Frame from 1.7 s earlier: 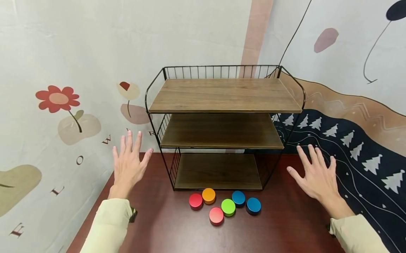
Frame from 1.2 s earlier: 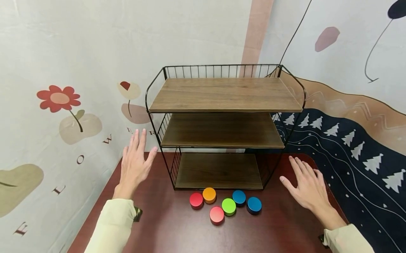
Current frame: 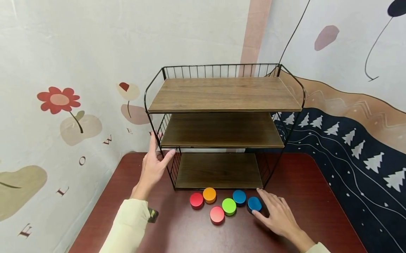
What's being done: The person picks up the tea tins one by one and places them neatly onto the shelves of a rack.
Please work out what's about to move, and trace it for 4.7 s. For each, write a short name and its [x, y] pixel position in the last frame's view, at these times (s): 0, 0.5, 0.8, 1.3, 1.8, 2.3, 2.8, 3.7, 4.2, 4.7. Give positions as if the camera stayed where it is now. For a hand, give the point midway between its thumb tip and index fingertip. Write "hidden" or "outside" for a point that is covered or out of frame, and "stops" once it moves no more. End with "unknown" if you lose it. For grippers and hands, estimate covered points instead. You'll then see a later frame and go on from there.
blue round tea tin: [254, 204] [254, 204] [254, 204] [254, 204] [254, 204] [256, 200] [260, 193] [262, 174] [274, 152] [280, 137]
right hand: [250, 200] [245, 205] [246, 206] [247, 206] [248, 205] [250, 201] [252, 194] [254, 174] [266, 152] [272, 136]

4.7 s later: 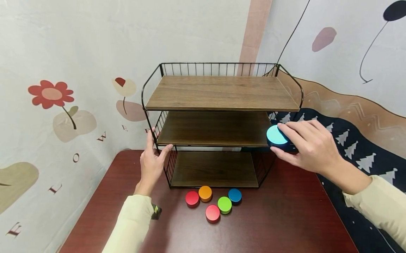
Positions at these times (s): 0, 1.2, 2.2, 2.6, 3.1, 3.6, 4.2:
blue round tea tin: [278, 137] [286, 95] stops
right hand: [271, 136] [281, 94] [279, 92] [282, 90] [283, 115] [282, 130] [265, 151]

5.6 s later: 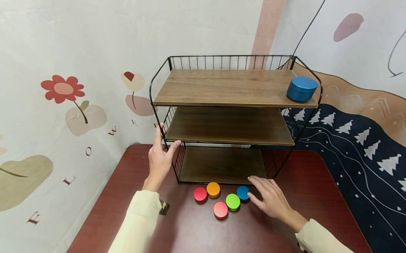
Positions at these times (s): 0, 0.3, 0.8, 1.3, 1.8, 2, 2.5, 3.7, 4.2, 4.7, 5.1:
blue round tea tin: [243, 193] [243, 193] [243, 193] [244, 192] [243, 193] [244, 193] [246, 195] [249, 190] [248, 178] [250, 165] [255, 151]
right hand: [243, 186] [241, 191] [238, 194] [236, 194] [236, 195] [236, 195] [240, 196] [241, 189] [240, 178] [241, 165] [247, 151]

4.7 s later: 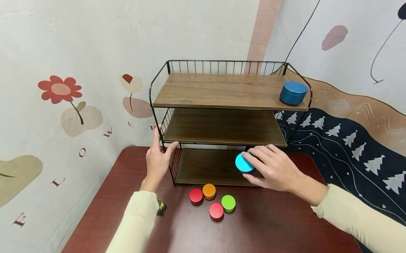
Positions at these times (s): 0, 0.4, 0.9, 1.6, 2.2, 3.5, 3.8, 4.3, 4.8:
blue round tea tin: [246, 163] [250, 149] [257, 130] [270, 99] [271, 92] stops
right hand: [237, 164] [242, 150] [250, 131] [264, 98] [265, 89] [268, 88] [272, 100] [268, 122] [256, 143]

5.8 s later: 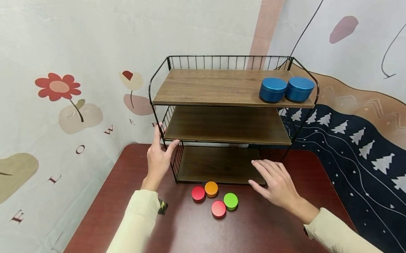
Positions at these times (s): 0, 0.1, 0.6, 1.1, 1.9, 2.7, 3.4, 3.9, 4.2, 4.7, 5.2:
green round tea tin: [231, 202] [231, 202] [231, 202] [231, 202] [231, 202] [232, 202] [232, 202] [233, 205] [233, 205] [233, 204] [235, 194]
right hand: [246, 171] [244, 174] [240, 182] [231, 193] [224, 199] unknown

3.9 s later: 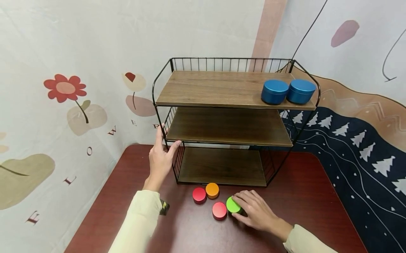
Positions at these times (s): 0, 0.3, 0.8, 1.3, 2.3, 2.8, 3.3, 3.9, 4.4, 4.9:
green round tea tin: [234, 205] [234, 205] [234, 203] [236, 193] [235, 168] [237, 144] [242, 118] [249, 93] stops
right hand: [227, 207] [226, 207] [227, 205] [228, 195] [227, 169] [230, 145] [234, 118] [241, 91] [240, 86] [240, 87]

